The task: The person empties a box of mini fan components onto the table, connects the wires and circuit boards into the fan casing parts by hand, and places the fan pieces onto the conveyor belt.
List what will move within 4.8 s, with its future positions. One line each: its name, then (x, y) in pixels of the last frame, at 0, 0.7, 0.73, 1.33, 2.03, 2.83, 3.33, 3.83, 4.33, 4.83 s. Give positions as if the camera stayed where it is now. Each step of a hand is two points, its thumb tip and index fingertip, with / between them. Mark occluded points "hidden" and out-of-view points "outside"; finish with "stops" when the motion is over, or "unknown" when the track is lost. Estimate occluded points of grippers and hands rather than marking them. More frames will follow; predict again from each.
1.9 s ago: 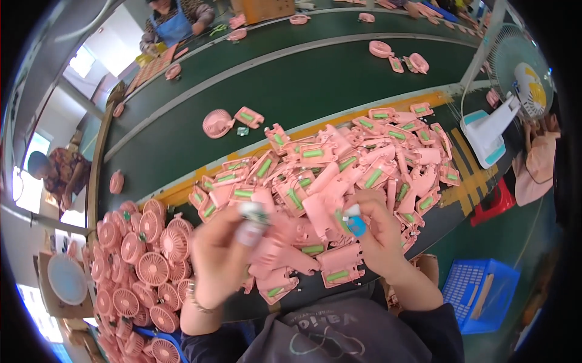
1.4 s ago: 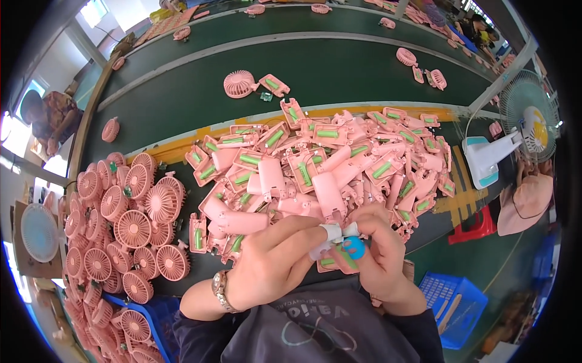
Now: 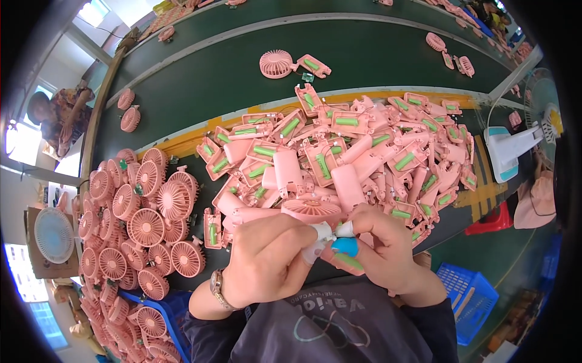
pink fan head with circuit board: (311, 211) (308, 210) (308, 210) (302, 235) (201, 126) (258, 58) stops
pink casing with green battery: (346, 260) (332, 243) (332, 243) (335, 255) (220, 136) (276, 67) stops
pink fan head with circuit board: (155, 161) (155, 161) (155, 161) (155, 161) (154, 161) (153, 161) (146, 142) (293, 179) (299, 208) (304, 208)
pink casing with green battery: hidden hidden hidden hidden hidden hidden hidden (416, 182) (375, 187) (378, 190)
left hand: (312, 245)/(314, 236) (327, 245)/(330, 234) (328, 245)/(330, 233) (326, 272)/(325, 270) (220, 88)/(224, 77) (170, 173)/(150, 158) (165, 145)/(147, 124) (295, 223)/(319, 215) (322, 158)/(317, 145) (321, 156)/(313, 146)
right hand: (339, 244)/(343, 235) (349, 238)/(354, 229) (350, 236)/(355, 229) (344, 267)/(347, 257) (419, 174)/(426, 155) (422, 169)/(421, 159) (421, 153)/(417, 157) (431, 160)/(429, 160) (387, 172)/(384, 158) (387, 167)/(383, 155)

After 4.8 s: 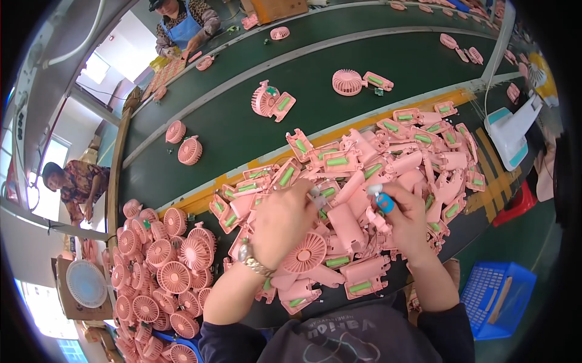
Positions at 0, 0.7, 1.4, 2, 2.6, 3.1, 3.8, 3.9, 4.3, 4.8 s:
pink fan head with circuit board: (304, 251) (300, 254) (301, 248) (304, 266) (316, 263) (249, 135) (313, 82) stops
pink casing with green battery: (378, 220) (339, 280) (332, 289) (342, 285) (337, 294) (275, 103) (336, 94) stops
pink fan head with circuit board: (189, 151) (189, 151) (189, 151) (189, 151) (189, 151) (221, 141) (246, 135) (244, 146) (249, 154) (232, 150)
pink casing with green battery: hidden hidden hidden hidden hidden hidden hidden hidden (420, 143) (407, 147)
left hand: (316, 200)/(307, 193) (322, 257)/(323, 238) (308, 266)/(319, 251) (319, 269)/(321, 255) (306, 290)/(306, 285) (244, 105)/(243, 104) (255, 137)/(246, 124) (256, 146)/(251, 130) (260, 132)/(259, 121) (198, 134)/(198, 123)
right hand: (379, 199)/(374, 187) (347, 254)/(345, 249) (342, 267)/(340, 257) (344, 265)/(346, 256) (326, 277)/(323, 273) (437, 181)/(441, 165) (431, 142)/(430, 136) (436, 139)/(434, 134) (432, 141)/(432, 130) (428, 141)/(421, 131)

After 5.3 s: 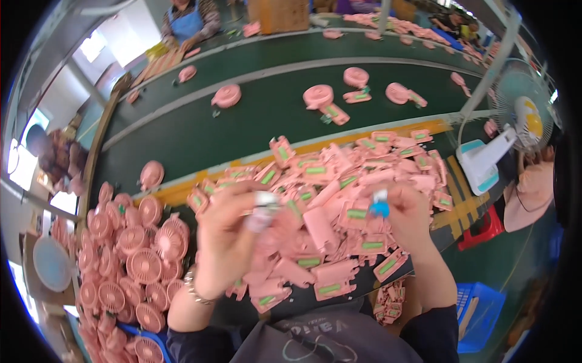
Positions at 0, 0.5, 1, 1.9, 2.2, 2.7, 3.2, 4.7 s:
pink fan head with circuit board: (276, 232) (286, 266) (286, 265) (282, 255) (298, 237) (336, 90) stops
pink casing with green battery: (357, 214) (309, 272) (305, 271) (292, 280) (293, 257) (342, 100) stops
pink fan head with circuit board: (227, 95) (227, 95) (227, 95) (227, 95) (227, 95) (227, 95) (272, 77) (309, 282)
left hand: (262, 216)/(266, 195) (282, 258)/(292, 241) (281, 261)/(290, 243) (269, 282)/(271, 277) (242, 233)/(246, 229) (290, 126)/(290, 123) (262, 108)/(258, 103) (291, 261)/(303, 247)
right hand: (377, 204)/(373, 201) (315, 267)/(313, 256) (311, 268)/(312, 262) (290, 280)/(290, 274) (298, 237)/(295, 228) (422, 159)/(420, 153) (423, 176)/(421, 168) (321, 264)/(316, 256)

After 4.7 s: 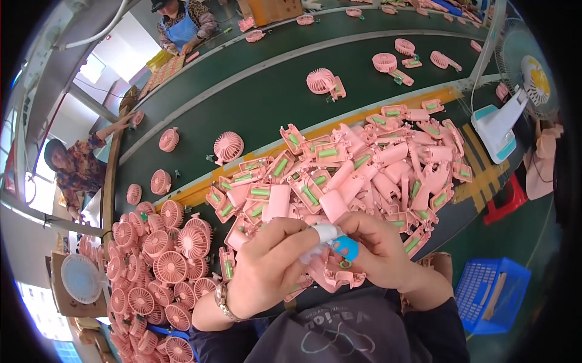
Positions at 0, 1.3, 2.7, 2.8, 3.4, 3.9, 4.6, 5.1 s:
pink fan head with circuit board: (314, 263) (293, 248) (219, 108) (228, 107) stops
pink casing with green battery: (344, 270) (341, 259) (244, 101) (256, 98) stops
pink fan head with circuit board: (228, 146) (228, 146) (228, 146) (228, 146) (201, 181) (285, 266) (300, 257) (308, 260)
pink casing with green battery: hidden hidden hidden hidden (341, 218) (317, 225) (331, 270) (344, 270)
left hand: (307, 245)/(316, 229) (305, 254)/(308, 239) (243, 127)/(240, 122) (252, 135)/(248, 131) (204, 155)/(193, 150) (269, 248)/(270, 228) (297, 258)/(295, 248) (298, 249)/(297, 231)
right hand: (337, 246)/(331, 238) (337, 249)/(343, 239) (322, 177)/(317, 167) (321, 181)/(318, 172) (308, 182)/(307, 177) (316, 240)/(306, 224) (316, 261)/(311, 250) (326, 248)/(323, 241)

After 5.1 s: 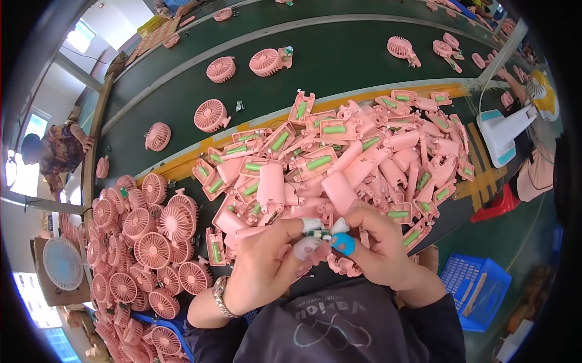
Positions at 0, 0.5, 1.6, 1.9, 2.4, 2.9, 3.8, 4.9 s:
pink fan head with circuit board: (309, 250) (308, 220) (356, 37) stops
pink casing with green battery: (346, 261) (335, 257) (412, 58) stops
pink fan head with circuit board: (221, 69) (221, 69) (232, 71) (234, 71) (252, 49) (309, 227) (287, 268) (287, 261)
pink casing with green battery: (302, 107) (302, 107) (302, 107) (299, 110) (299, 67) (354, 232) (333, 272) (326, 257)
left hand: (305, 240)/(306, 221) (303, 250)/(307, 242) (266, 68)/(255, 54) (269, 69)/(259, 65) (218, 51)/(215, 42) (295, 201)/(295, 176) (301, 257)/(297, 244) (304, 239)/(313, 220)
right hand: (336, 242)/(335, 233) (328, 246)/(328, 234) (325, 74)/(321, 68) (313, 107)/(308, 104) (305, 73)/(300, 74) (353, 210)/(349, 203) (334, 247)/(337, 241) (343, 241)/(339, 229)

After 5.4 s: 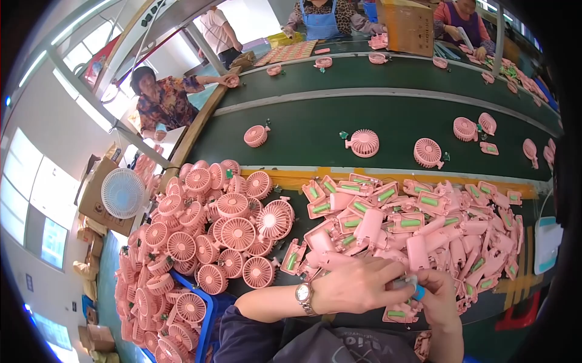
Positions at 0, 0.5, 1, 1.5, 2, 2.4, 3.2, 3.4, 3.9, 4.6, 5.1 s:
pink fan head with circuit board: (382, 281) (387, 280) (391, 279) (400, 261) (402, 258) (392, 268) (363, 127) (358, 122) stops
pink casing with green battery: (400, 295) (401, 299) (403, 303) (406, 304) (399, 300) (392, 305) (371, 125) stops
pink fan head with circuit board: (427, 152) (427, 152) (427, 152) (427, 152) (427, 152) (427, 152) (471, 159) (464, 159) (461, 162) (241, 287) (250, 262)
pink fan head with circuit board: (364, 142) (364, 142) (364, 142) (364, 142) (364, 142) (364, 142) (364, 142) (431, 120) (305, 155) (181, 246) (184, 262)
left hand: (389, 294)/(409, 284) (398, 288)/(411, 271) (383, 292)/(399, 281) (394, 287)/(402, 273) (388, 287)/(395, 277) (379, 289)/(385, 284) (360, 130)/(364, 125) (413, 153)/(410, 140) (310, 194)/(307, 157) (208, 254)/(201, 229) (227, 258)/(206, 236)
right hand: (412, 287)/(410, 282) (419, 295)/(427, 290) (406, 295)/(412, 282) (409, 292)/(413, 281) (406, 290)/(411, 281) (394, 295)/(400, 287) (471, 174)/(480, 155) (460, 177)/(470, 148) (453, 179)/(464, 143) (269, 292)/(245, 276) (270, 277)/(250, 256)

